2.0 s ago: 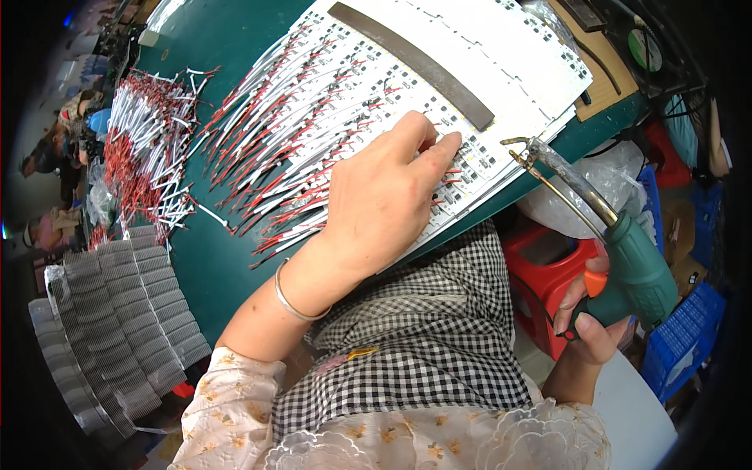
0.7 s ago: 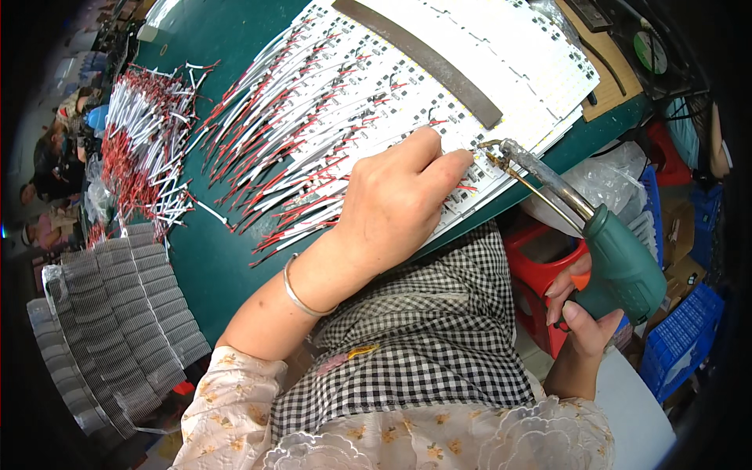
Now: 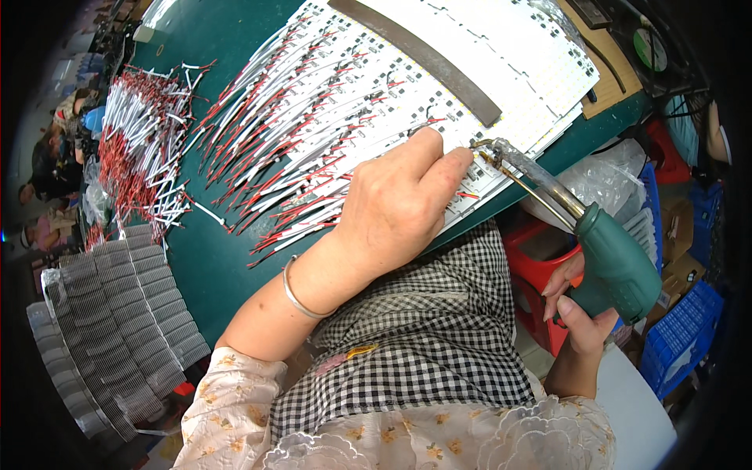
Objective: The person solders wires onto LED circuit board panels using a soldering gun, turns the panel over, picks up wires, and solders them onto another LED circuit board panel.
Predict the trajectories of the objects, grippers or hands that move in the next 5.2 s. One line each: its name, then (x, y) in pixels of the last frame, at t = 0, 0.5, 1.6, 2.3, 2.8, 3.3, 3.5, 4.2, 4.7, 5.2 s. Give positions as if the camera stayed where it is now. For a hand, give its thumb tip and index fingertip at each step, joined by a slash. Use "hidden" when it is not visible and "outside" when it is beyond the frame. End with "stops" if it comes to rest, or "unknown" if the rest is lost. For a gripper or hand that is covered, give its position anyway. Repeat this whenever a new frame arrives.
green soldering gun: (610, 244) (629, 244) (610, 273) (692, 161) (648, 77) (635, 88) stops
flat dark metal bar: (422, 53) (422, 53) (422, 53) (422, 53) (422, 53) (422, 53) (405, 39) outside hidden hidden
stack of white LED circuit board panels: (434, 94) (434, 94) (434, 94) (434, 94) (434, 94) (434, 94) (434, 94) (434, 94) (402, 72) (380, 50)
few red and white wires: (465, 194) (463, 193) (469, 209) (378, 185) (249, 259) (193, 258) (198, 248) (201, 242) stops
left hand: (426, 180)/(470, 153) (422, 180)/(468, 154) (453, 192)/(468, 169) (350, 192)/(377, 163) (285, 247)/(274, 225) (223, 241)/(203, 218) (220, 238)/(199, 212) (333, 290)/(322, 264) (448, 240)/(435, 165) (456, 225)/(439, 169)
right hand: (562, 299)/(575, 260) (579, 309)/(594, 246) (562, 320)/(577, 270) (692, 194)/(668, 155) (654, 90)/(632, 86) (617, 99)/(647, 92) (455, 77)/(481, 51) outside (376, 0)/outside (345, 27)/outside

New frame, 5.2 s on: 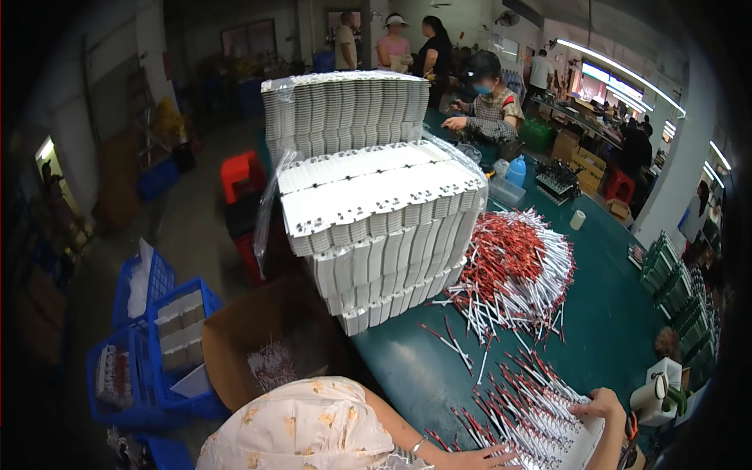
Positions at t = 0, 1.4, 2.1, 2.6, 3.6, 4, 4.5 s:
stack of white LED circuit board panels: (562, 441) (520, 449) (512, 442) (519, 446) (512, 441) (516, 438) (520, 437)
left hand: outside (481, 422)/(501, 377) (450, 406)/(468, 381) (454, 409)/(476, 388) (442, 413)/(460, 388) (446, 417)/(464, 395) (456, 406)/(475, 383)
right hand: (572, 410)/(591, 404) (569, 460)/(573, 458) outside outside outside outside outside

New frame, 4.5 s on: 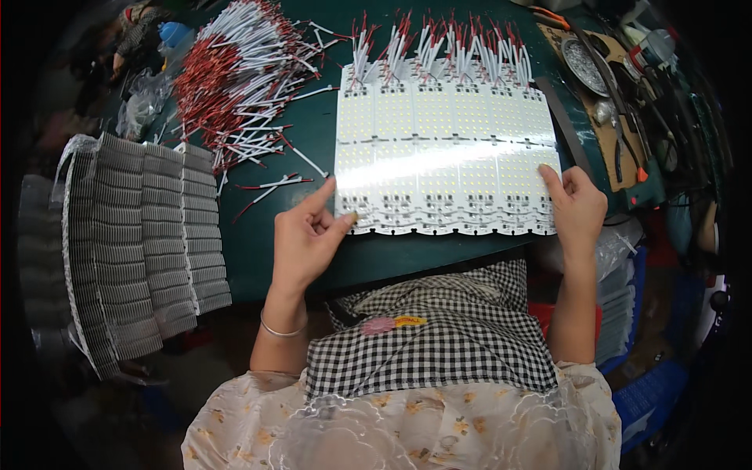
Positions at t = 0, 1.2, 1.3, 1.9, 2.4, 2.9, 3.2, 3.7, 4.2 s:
stack of white LED circuit board panels: (445, 149) (442, 148) (438, 148) (441, 133) (444, 142) (452, 146) (453, 141) (446, 130) (449, 136)
left hand: (348, 215)/(331, 177) (348, 213)/(334, 182) (333, 210)/(328, 181) (323, 187)/(314, 155) (347, 194)/(335, 166) (336, 195)/(324, 162) (330, 191)/(313, 151) (339, 171)/(337, 136) (332, 178)/(335, 147)
right hand: (545, 167)/(563, 190) (547, 168)/(564, 178) (545, 163)/(561, 180) (551, 146)/(564, 165) (542, 142)/(556, 161) (538, 148)/(554, 170) (542, 144)/(550, 165) (532, 127)/(548, 148) (534, 138)/(549, 159)

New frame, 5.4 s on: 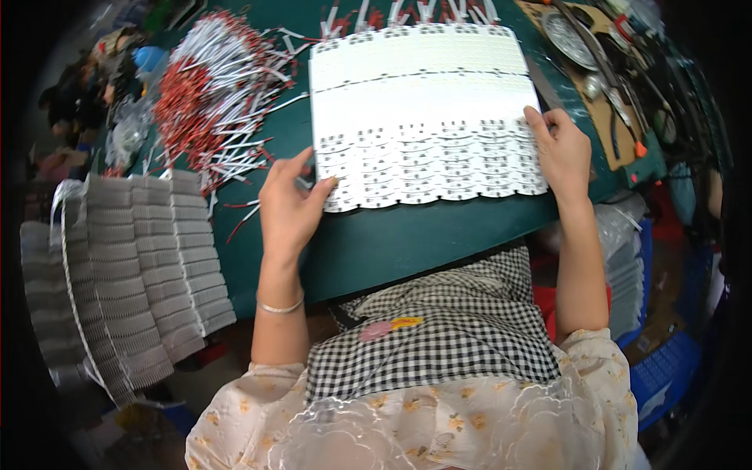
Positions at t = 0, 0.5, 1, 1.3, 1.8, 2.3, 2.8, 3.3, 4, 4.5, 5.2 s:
stack of white LED circuit board panels: (425, 114) (426, 99) (424, 108) (424, 112) (417, 93) (421, 98) (421, 94) (413, 87) (417, 88) (426, 88) (416, 75)
left hand: (328, 183)/(310, 153) (329, 161)/(326, 139) (330, 172)/(317, 144) (321, 176)/(307, 146) (326, 144)/(315, 118) (325, 174)/(310, 137) (340, 194)/(309, 148) (329, 153)/(321, 144) (329, 153)/(311, 141) (326, 188)/(305, 131) (324, 130)/(317, 118)
right hand: (527, 110)/(545, 129) (521, 97)/(544, 129) (512, 111)/(543, 136) (518, 102)/(541, 128) (508, 85)/(533, 110) (525, 98)/(544, 123) (533, 104)/(540, 128) (517, 80)/(531, 112) (506, 86)/(528, 109) (530, 102)/(530, 129) (501, 68)/(523, 93)

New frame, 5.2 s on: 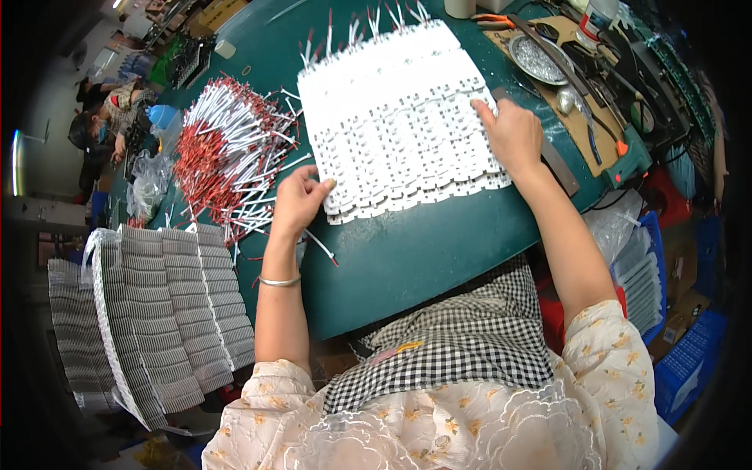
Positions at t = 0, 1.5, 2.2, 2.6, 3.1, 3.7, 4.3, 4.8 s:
flat dark metal bar: (545, 150) (545, 150) hidden hidden outside (513, 131) (593, 163) (599, 152)
stack of white LED circuit board panels: (402, 122) (434, 146) (478, 155) (482, 151) (485, 151) (487, 160) (482, 159) (482, 155)
left hand: (329, 181)/(322, 171) (358, 119)/(355, 126) (432, 87)/(406, 95) (454, 85)/(422, 89) (459, 85)/(430, 87) (430, 86)/(407, 85) (418, 92)/(409, 89) (415, 109)/(403, 85)
right hand: (476, 103)/(500, 121) (518, 176)/(502, 185) (586, 115)/(593, 117) (547, 53)/(549, 39) outside (532, 155)/(537, 137) (581, 190)/(597, 181) (583, 173)/(594, 162)

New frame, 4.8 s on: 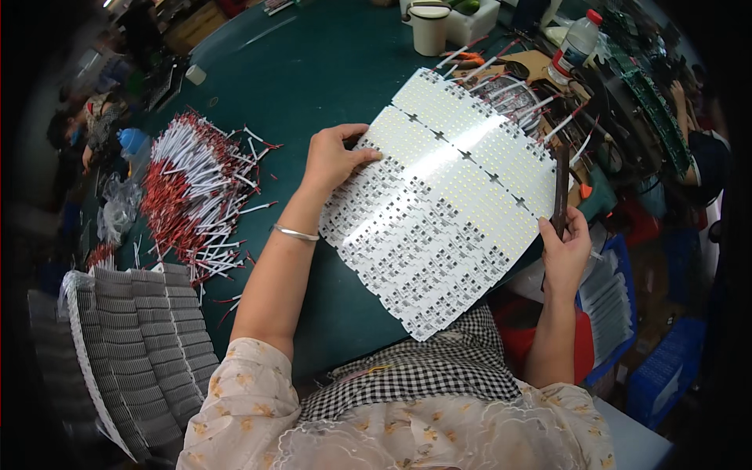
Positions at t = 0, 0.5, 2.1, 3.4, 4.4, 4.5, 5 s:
green soldering gun: (598, 193) (598, 193) (604, 180) (706, 190) (547, 161) (544, 155) (520, 161)
flat dark metal bar: (562, 197) (547, 194) (453, 173) stops
stack of white LED circuit board panels: (441, 202) (436, 205) (421, 210) stops
bunch of red and white wires: hidden hidden hidden (208, 230) (210, 269) (222, 260) (216, 251)
left hand: (375, 156)/(365, 129) (363, 148)/(357, 131) (299, 288)/(294, 277) (226, 233)/(220, 227) (197, 245)/(202, 243) (215, 242)/(216, 239) (220, 241)/(221, 228)
right hand: (543, 220)/(556, 207) (544, 221)/(557, 206) (590, 193)/(601, 209) (718, 190)/(713, 182) (518, 218)/(524, 171) (515, 217)/(520, 169) (497, 224)/(500, 172)

